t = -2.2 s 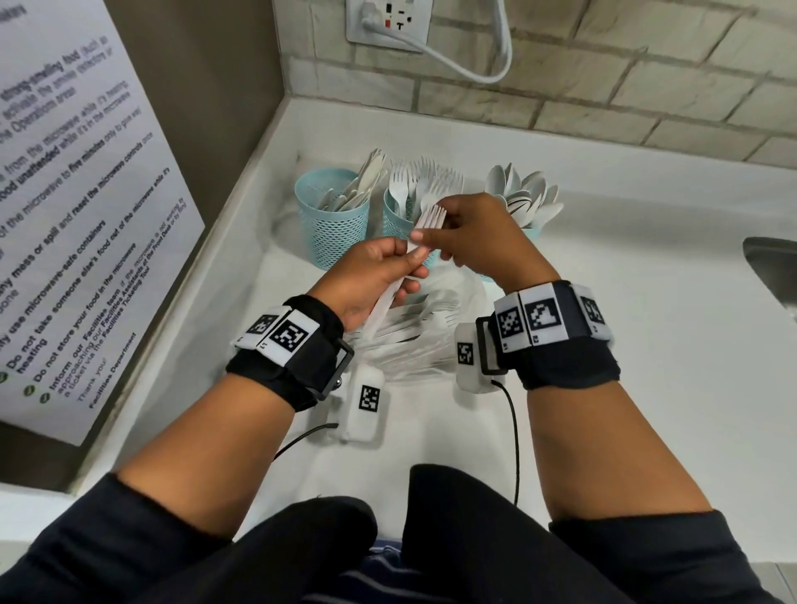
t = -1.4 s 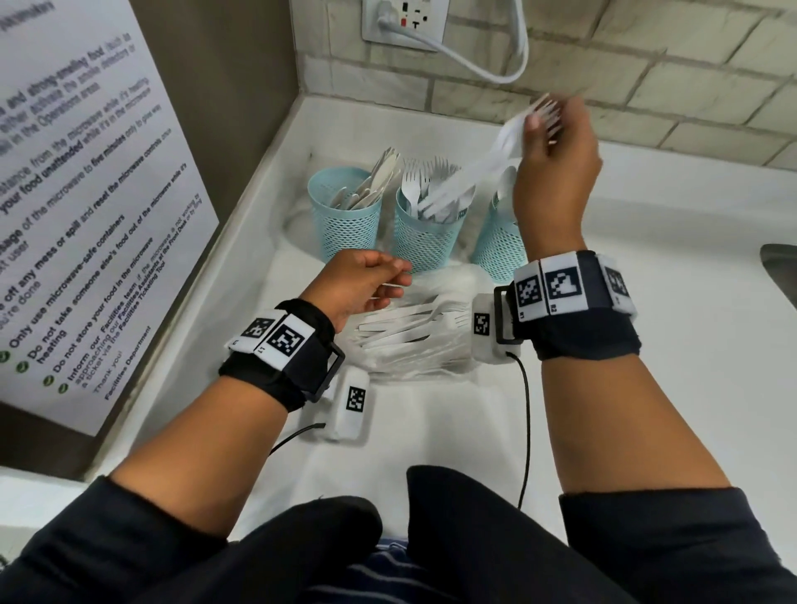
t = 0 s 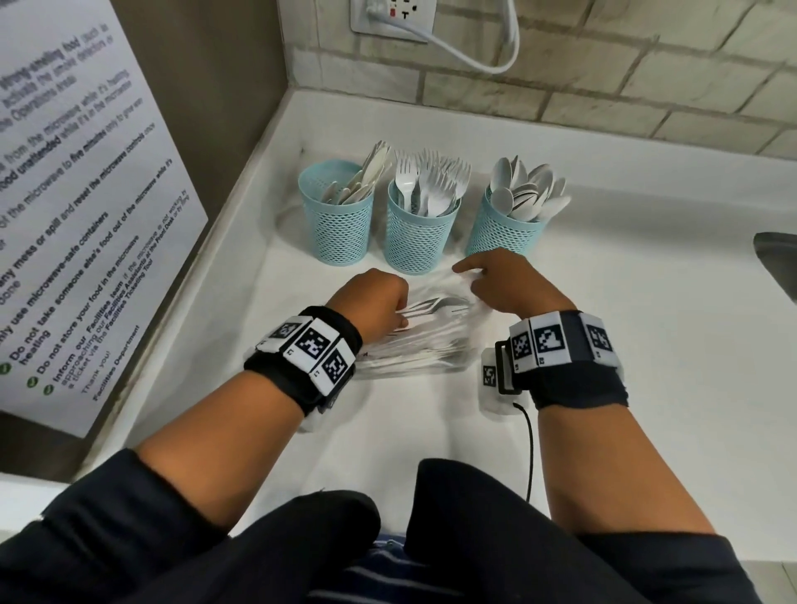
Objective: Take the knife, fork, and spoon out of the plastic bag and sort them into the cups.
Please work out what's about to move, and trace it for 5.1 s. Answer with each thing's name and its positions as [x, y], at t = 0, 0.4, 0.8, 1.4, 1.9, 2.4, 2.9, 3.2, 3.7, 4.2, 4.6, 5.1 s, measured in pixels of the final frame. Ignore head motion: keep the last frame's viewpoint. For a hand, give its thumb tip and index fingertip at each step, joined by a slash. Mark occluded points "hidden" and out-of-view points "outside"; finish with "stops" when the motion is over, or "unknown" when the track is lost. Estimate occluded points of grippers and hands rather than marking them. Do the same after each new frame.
pair of white plastic spoons: hidden hidden [421, 309] [413, 278] [417, 262] [388, 252] [389, 255] [392, 254] [411, 255] [515, 195] [528, 169] hidden
white plastic fork: hidden hidden hidden hidden [433, 258] [501, 188] hidden hidden hidden hidden hidden hidden
left hand: [407, 316]/[402, 302] [412, 317]/[401, 305] [415, 320]/[407, 299] [408, 288]/[409, 292] [425, 265]/[432, 265] [390, 264]/[400, 256] [391, 271]/[394, 261] [392, 270]/[395, 260] [411, 268]/[418, 255] [420, 277]/[427, 283] [409, 329]/[410, 304] [411, 328]/[406, 303]
right hand: [481, 282]/[452, 268] [486, 290]/[453, 280] [483, 293]/[455, 280] [474, 294]/[460, 271] [448, 226]/[459, 209] [567, 147]/[553, 146] [452, 161]/[447, 143] [445, 187]/[446, 152] [440, 208]/[439, 217] [558, 144]/[561, 139] [564, 124]/[552, 124] [488, 186]/[488, 187]

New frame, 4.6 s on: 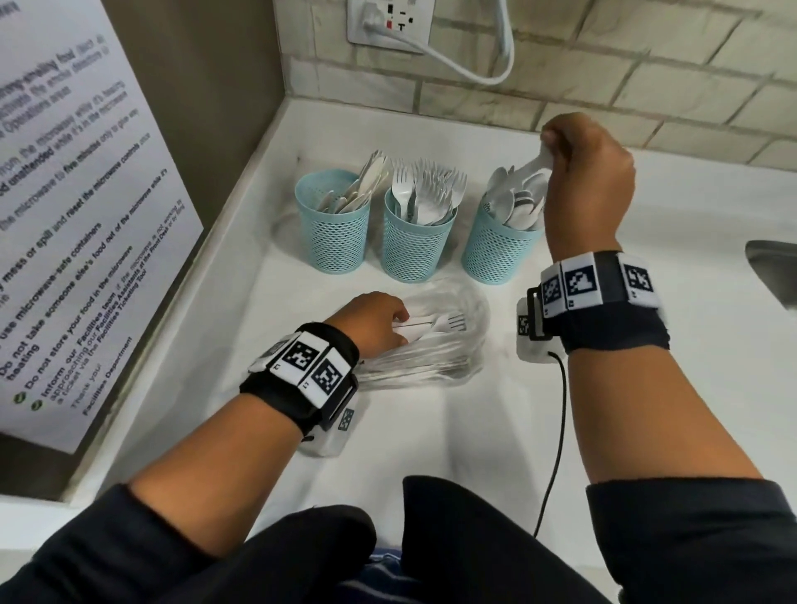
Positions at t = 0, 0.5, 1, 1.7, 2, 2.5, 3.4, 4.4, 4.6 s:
bunch of white plastic forks: hidden hidden hidden [416, 330] [410, 315] [407, 309] [405, 263] [403, 255] [405, 255]
white plastic spoon: hidden hidden hidden hidden [422, 331] [424, 323] [411, 285] [561, 141] [527, 172]
left hand: [405, 335]/[406, 310] [407, 334]/[402, 309] [412, 341]/[401, 320] [414, 335]/[404, 304] [410, 346]/[396, 327] [411, 332]/[387, 330] [418, 281]/[420, 275] [408, 270]/[410, 274] [411, 274]/[412, 275]
right hand: [559, 133]/[546, 132] [483, 193]/[484, 194] [445, 306]/[447, 297] [459, 369]/[459, 290] [444, 346]/[474, 270] [453, 345]/[474, 258] [432, 248]/[437, 242] [624, 76]/[599, 94] [544, 128]/[538, 137]

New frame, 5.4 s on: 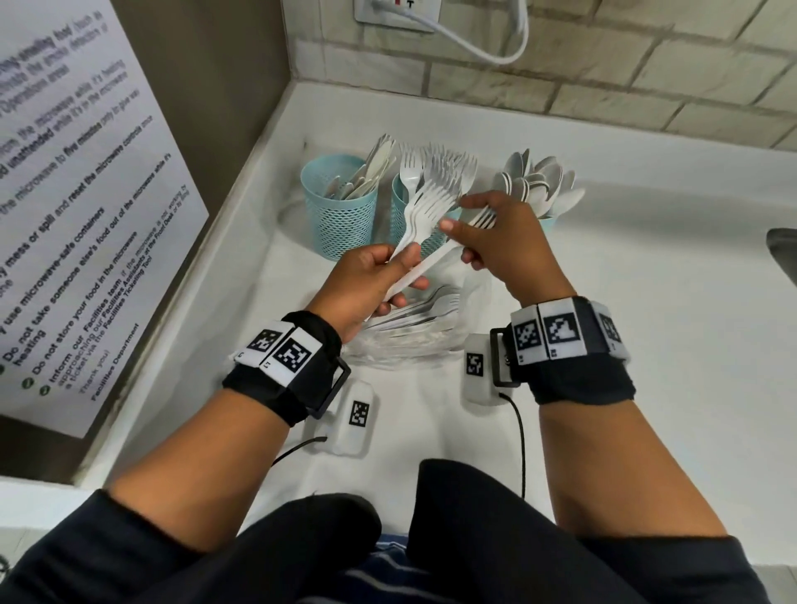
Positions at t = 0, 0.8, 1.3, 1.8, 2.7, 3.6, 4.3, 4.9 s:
clear plastic bag: [417, 324] [417, 324] [417, 324] [417, 324] [417, 324] [436, 322] [429, 316] [426, 322]
bunch of white plastic forks: [417, 247] [426, 264] [443, 233] [447, 164] hidden hidden hidden hidden
bunch of white plastic forks: hidden hidden hidden hidden hidden hidden [418, 306] [416, 284]
left hand: [415, 241]/[423, 256] [421, 249]/[441, 257] [401, 239]/[420, 279] [408, 320]/[407, 304] [421, 334]/[405, 307] [416, 327]/[404, 307] [407, 305]/[392, 310] [421, 302]/[408, 299]
right hand: [441, 217]/[459, 201] [426, 218]/[428, 216] [447, 187]/[456, 186] [452, 103]/[454, 111] [482, 182]/[484, 214] [484, 288]/[469, 274] [479, 295]/[464, 263] [470, 299]/[461, 263]

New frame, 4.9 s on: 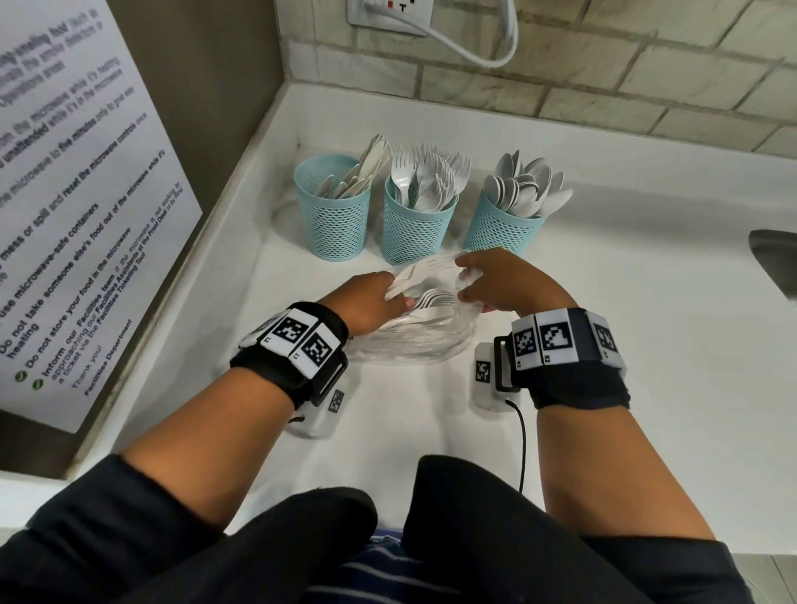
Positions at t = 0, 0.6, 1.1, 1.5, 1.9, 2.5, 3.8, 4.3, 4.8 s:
bunch of white plastic forks: [408, 281] [414, 293] [401, 286] [400, 258] [407, 250] [412, 255] [411, 265] [403, 274] [428, 221]
pair of white plastic knives: hidden hidden hidden [387, 283] [394, 281] [401, 280] [388, 302] [387, 303] [381, 285]
left hand: [414, 299]/[401, 297] [416, 319]/[397, 317] [414, 310]/[401, 311] [423, 265]/[420, 269] [421, 243]/[428, 250] [418, 249]/[435, 267] [418, 257]/[422, 286] [432, 262]/[432, 279] [414, 252]/[415, 274]
right hand: [461, 296]/[453, 261] [458, 295]/[455, 260] [456, 302]/[451, 266] [428, 254]/[431, 246] [436, 226]/[436, 219] [445, 215]/[443, 218] [456, 204]/[455, 210] [417, 233]/[415, 224] [460, 153]/[470, 162]

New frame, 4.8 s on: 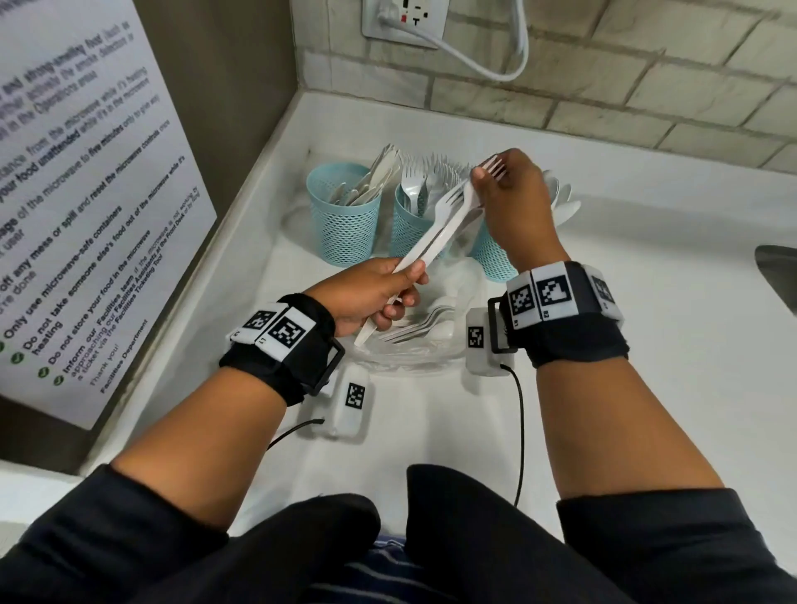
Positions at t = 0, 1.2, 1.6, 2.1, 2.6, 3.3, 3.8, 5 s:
bunch of white plastic forks: [438, 230] [440, 232] [480, 138] [434, 199] hidden hidden hidden hidden
pair of white plastic knives: [391, 293] [406, 285] [398, 277] [393, 273] [396, 255] [389, 245] [395, 110] [333, 184]
left hand: [425, 261]/[424, 282] [423, 252]/[439, 280] [407, 261]/[420, 285] [400, 261]/[417, 277] [400, 255]/[422, 254] [388, 233]/[420, 246] [378, 264]/[389, 267] [411, 331]/[414, 312]
right hand: [472, 165]/[482, 174] [450, 176]/[457, 161] [537, 79]/[528, 73] [435, 160]/[429, 171] [444, 172]/[448, 176] [412, 185]/[410, 168] [435, 52]/[426, 52] [451, 305]/[447, 296]

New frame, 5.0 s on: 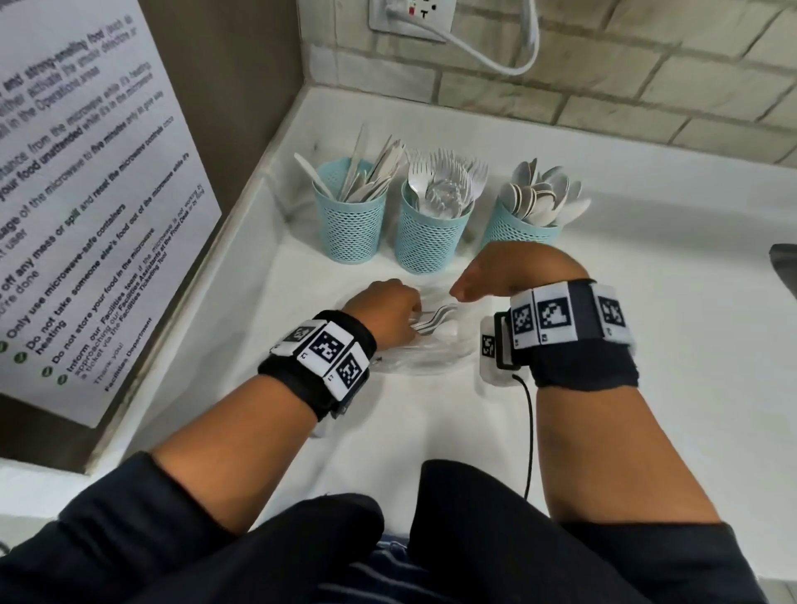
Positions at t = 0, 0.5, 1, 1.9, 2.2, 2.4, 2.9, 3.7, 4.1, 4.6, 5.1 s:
bunch of white plastic forks: [423, 321] [432, 324] [415, 314] [423, 260] [432, 263] [441, 239] [441, 152] [434, 184] hidden hidden hidden
small bunch of white plastic spoons and cutlery: hidden hidden hidden hidden hidden hidden [429, 330] [429, 330] [436, 328] [428, 321] [418, 307]
left hand: [416, 329]/[418, 310] [428, 332]/[424, 317] [427, 311]/[411, 305] [430, 252]/[445, 251] [435, 251]/[455, 267] [427, 237]/[448, 271] [416, 308]/[416, 313] [417, 351]/[417, 309] [421, 344]/[414, 314] [410, 334]/[402, 321] [405, 323]/[396, 312]
right hand: [455, 303]/[452, 294] [467, 330]/[460, 262] [467, 320]/[462, 258] [444, 226]/[447, 212] [421, 225]/[433, 230] [439, 191]/[455, 202] [465, 81]/[459, 91] [428, 179]/[440, 146] [456, 271]/[462, 272] [472, 300]/[464, 289] [472, 318]/[458, 274]

